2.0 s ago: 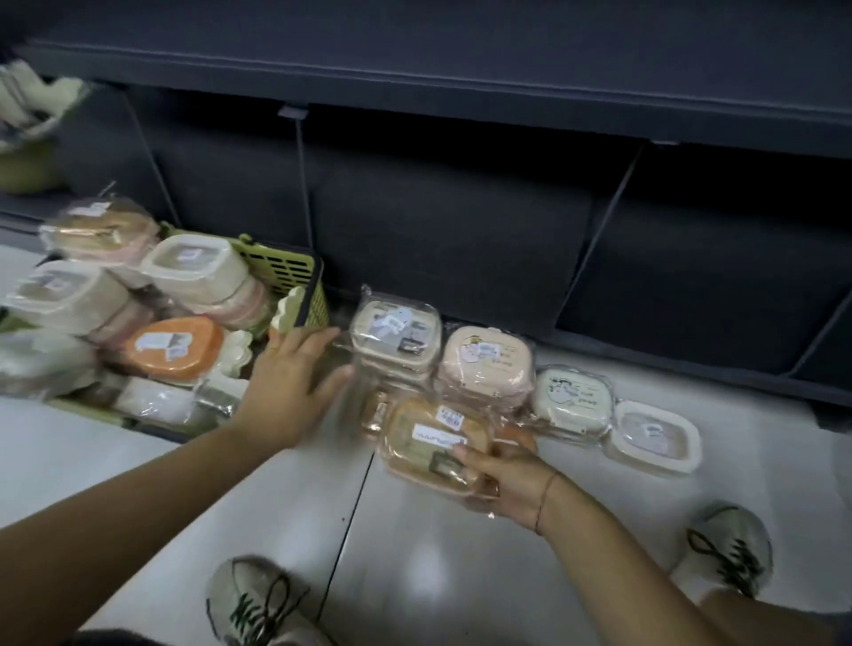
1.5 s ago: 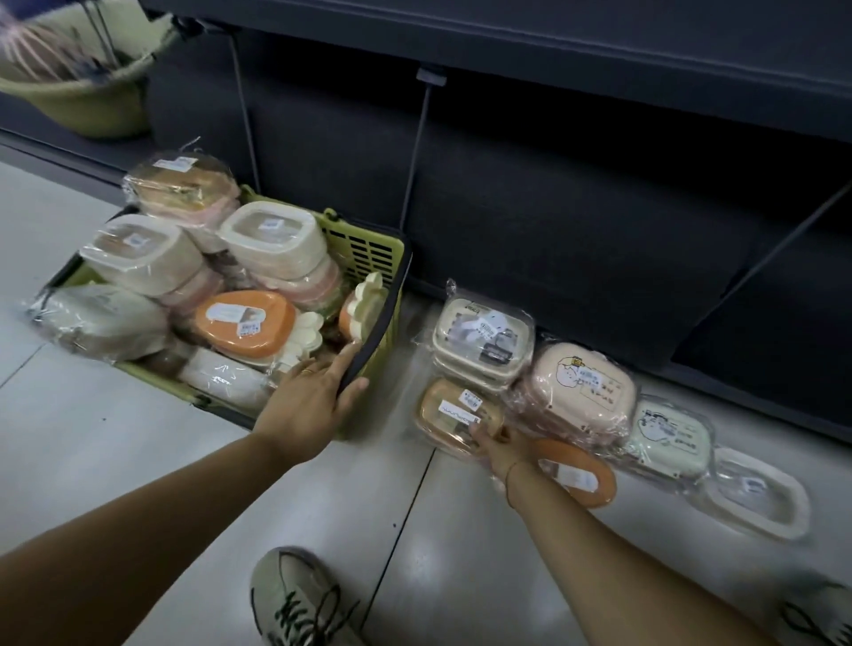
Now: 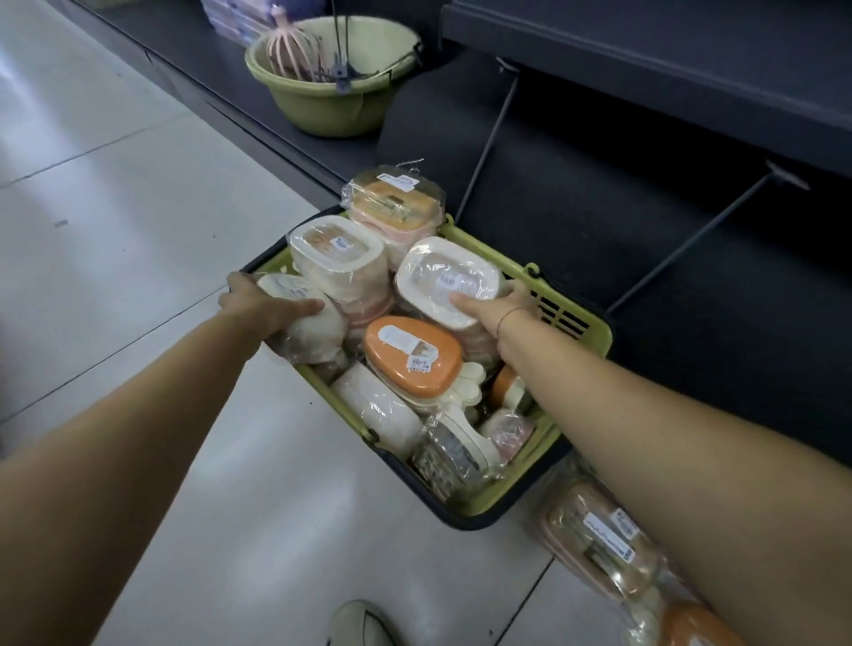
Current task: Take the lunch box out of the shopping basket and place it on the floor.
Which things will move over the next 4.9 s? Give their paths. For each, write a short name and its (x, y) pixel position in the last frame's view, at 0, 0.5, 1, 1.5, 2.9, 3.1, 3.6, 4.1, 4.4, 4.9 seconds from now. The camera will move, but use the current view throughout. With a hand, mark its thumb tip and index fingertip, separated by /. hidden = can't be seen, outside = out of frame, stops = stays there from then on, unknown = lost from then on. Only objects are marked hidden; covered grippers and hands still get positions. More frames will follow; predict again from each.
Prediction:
white lunch box with window lid: (447, 281) (579, 329) outside outside outside stops
pale mint cartoon lunch box: (304, 320) (311, 324) (775, 420) outside outside outside outside stops
white lunch box with window lid and red mark: (339, 258) (339, 258) (339, 258) (339, 258) (339, 258) (339, 258) (339, 258) (339, 258) (347, 262) (372, 300)
amber clear-lid lunch box: (395, 204) (395, 204) (395, 204) (395, 204) (395, 204) (395, 204) (395, 204) (395, 204) (391, 203) (425, 202)
left hand: (322, 302)/(252, 285) (336, 304)/(305, 300) (777, 347)/(752, 365) outside outside outside (846, 543)/(804, 491) (341, 223)/(290, 234) (359, 246)/(325, 255) (357, 287)/(351, 299)
right hand: (443, 289)/(490, 288) (612, 361)/(628, 343) outside outside outside outside outside (427, 232)/(433, 269) (398, 179)/(413, 220) (424, 196)/(454, 217)

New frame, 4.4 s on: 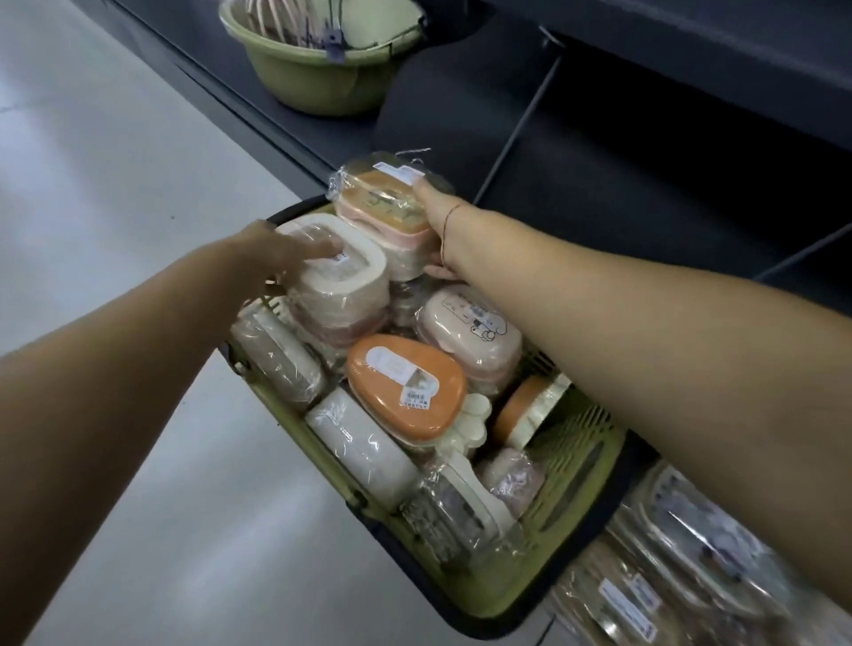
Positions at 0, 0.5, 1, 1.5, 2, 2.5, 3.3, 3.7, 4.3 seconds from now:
white lunch box with window lid and red mark: (333, 266) (365, 320) (663, 570) (573, 523) outside outside outside stops
amber clear-lid lunch box: (390, 197) (437, 200) outside (635, 606) (624, 612) stops
orange carrot-shaped lunch box: (407, 386) (407, 386) (407, 386) (407, 386) (407, 386) (407, 386) (407, 386) (407, 386) (424, 397)
left hand: (349, 247)/(305, 253) (347, 301)/(336, 312) (671, 519)/(554, 485) (565, 486)/(494, 474) outside outside outside (477, 363)/(427, 347) (452, 415)/(381, 329)
right hand: (401, 169)/(413, 220) (441, 193)/(468, 221) outside outside/(671, 641) outside outside outside (669, 439)/(661, 406) (456, 330)/(514, 340)

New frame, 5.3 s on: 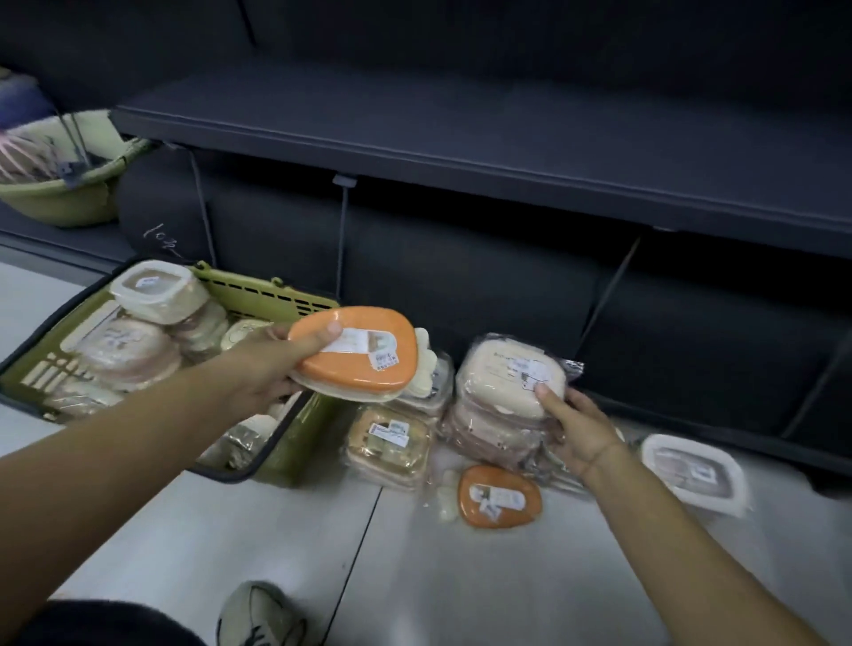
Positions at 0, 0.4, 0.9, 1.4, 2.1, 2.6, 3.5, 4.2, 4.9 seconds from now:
orange carrot-shaped lunch box: (357, 353) (394, 401) (467, 518) (504, 500) (495, 497) hidden hidden (493, 499) (493, 499)
pink cartoon lunch box: (511, 380) (500, 395) stops
pink cartoon lunch box: (129, 352) (129, 352) (129, 352) (129, 352) (129, 352) (129, 352) (137, 344) (227, 274) (498, 374)
pale mint cartoon lunch box: hidden (216, 392) (216, 392) (216, 392) (216, 392) (216, 392) (215, 389) (383, 360) (614, 434)
left hand: (345, 327)/(323, 338) (377, 388)/(361, 395) (430, 517)/(411, 557) (416, 498)/(400, 440) (408, 495)/(399, 439) (160, 359)/(154, 359) (130, 326)/(102, 350) (201, 251)/(203, 264) (485, 363)/(467, 363)
right hand: (532, 390)/(537, 386) (533, 391)/(558, 408) (454, 551)/(462, 519) (533, 518)/(535, 518) (524, 499)/(544, 532) (221, 382)/(242, 370) (196, 379)/(239, 386) (397, 344)/(407, 344) (657, 416)/(656, 434)

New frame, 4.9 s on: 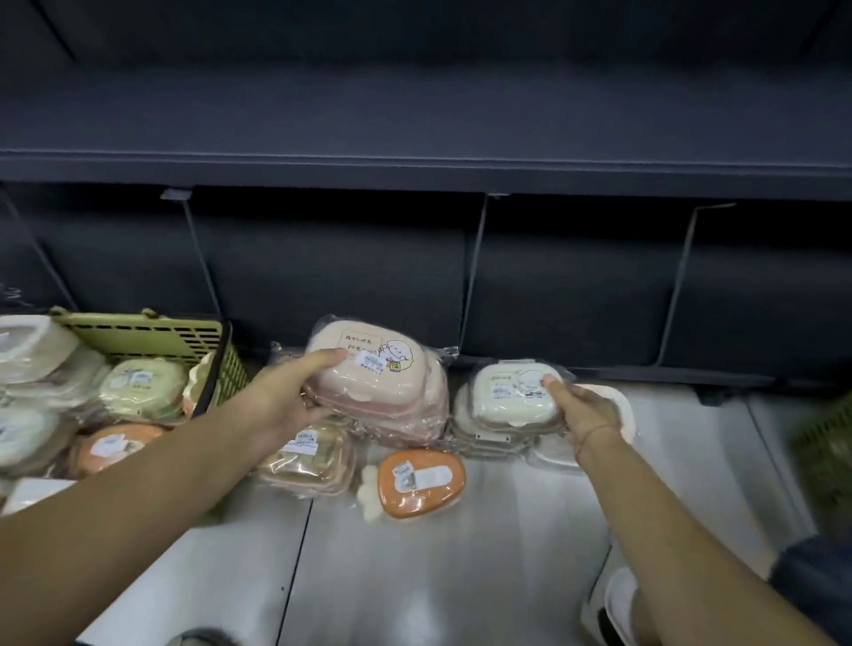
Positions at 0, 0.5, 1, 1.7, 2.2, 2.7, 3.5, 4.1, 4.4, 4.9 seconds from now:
pink cartoon lunch box: (369, 365) (370, 377) (395, 349) (406, 364) stops
pale mint cartoon lunch box: (516, 394) (490, 402) (500, 401) stops
white lunch box with window lid: (29, 346) (29, 346) (29, 346) (29, 346) (19, 347) (11, 357) (112, 329) (354, 339) (455, 317) (551, 339)
lime green cartoon lunch box: (144, 388) (144, 388) (144, 388) (143, 388) (143, 389) (142, 404) (334, 403) (661, 406) (726, 376) (672, 464)
left hand: (349, 357)/(346, 359) (348, 366)/(349, 370) (321, 345)/(315, 341) (174, 307)/(179, 327) outside outside/(5, 373) (64, 327)/(81, 330) (325, 321)/(328, 333) (435, 303)/(438, 321) (551, 334)/(546, 342)
right hand: (541, 370)/(549, 386) (513, 384)/(546, 384) (412, 342)/(442, 339) (248, 343)/(273, 311) (118, 398)/(158, 360) (114, 428)/(169, 371) (309, 383)/(345, 348) (726, 395)/(697, 399) (789, 371)/(759, 376) (700, 441)/(706, 443)

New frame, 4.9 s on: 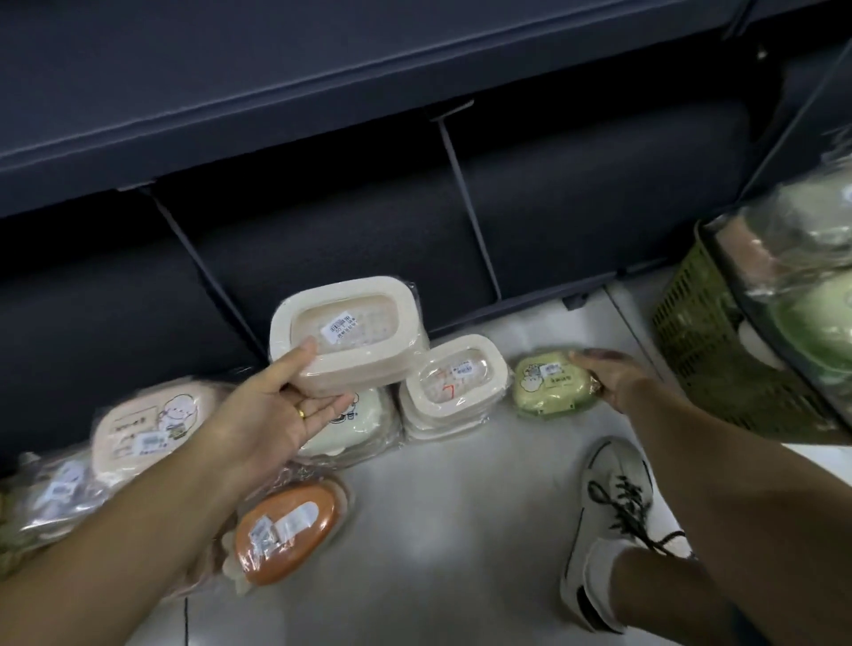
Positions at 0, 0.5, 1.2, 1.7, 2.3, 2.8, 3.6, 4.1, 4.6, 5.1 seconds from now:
white lunch box with window lid: (349, 333) (368, 362) (458, 367) (438, 373) hidden hidden hidden (443, 376) stops
lime green cartoon lunch box: (554, 382) (520, 400) stops
pale mint cartoon lunch box: hidden hidden hidden hidden hidden outside outside outside (150, 618) (136, 605)
orange carrot-shaped lunch box: outside outside outside outside outside outside outside outside (362, 622) outside
left hand: (318, 345)/(336, 345) (340, 376)/(353, 373) (396, 453)/(357, 383) (381, 441)/(352, 380) outside outside outside outside outside/(117, 609) (68, 619)/(100, 584)
right hand: (564, 360)/(572, 358) (536, 342)/(552, 335) (479, 339)/(485, 348) (474, 336)/(494, 340) outside outside outside (349, 564)/(353, 569) (387, 551)/(393, 559) (330, 562)/(350, 547)

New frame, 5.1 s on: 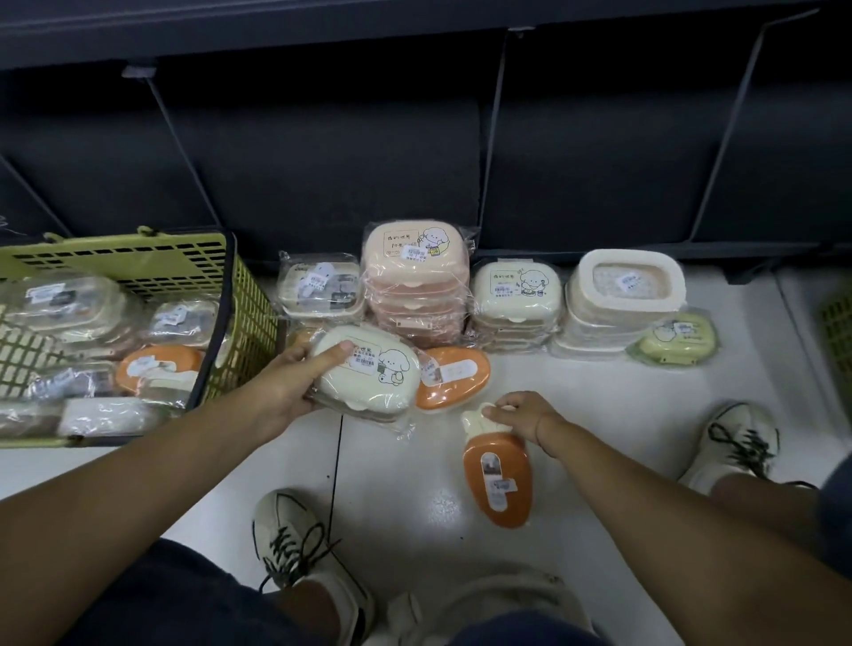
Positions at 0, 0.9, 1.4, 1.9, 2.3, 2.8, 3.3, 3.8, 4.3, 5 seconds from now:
pale mint cartoon lunch box: (365, 372) (453, 372) (543, 290) (520, 282) (520, 281) (520, 281) (520, 281) (520, 281) (520, 281) hidden
orange carrot-shaped lunch box: (498, 470) (492, 471) (492, 471) (492, 471) (489, 469) (491, 475) (425, 381) (427, 372) (413, 376) hidden
left hand: (352, 348)/(347, 347) (364, 353)/(352, 340) (439, 286)/(417, 230) (460, 300)/(439, 238) (368, 384)/(339, 350) (372, 395)/(343, 341) (367, 391)/(344, 339) (367, 391)/(344, 339) (362, 385)/(344, 334) (120, 417)/(115, 393)
right hand: (481, 409)/(491, 409) (471, 382)/(480, 372) (562, 288)/(583, 270) (539, 277)/(575, 264) (468, 449)/(518, 414) (462, 480)/(502, 421) (445, 417)/(429, 334) (435, 402)/(462, 341) (422, 402)/(436, 342) (161, 425)/(163, 370)

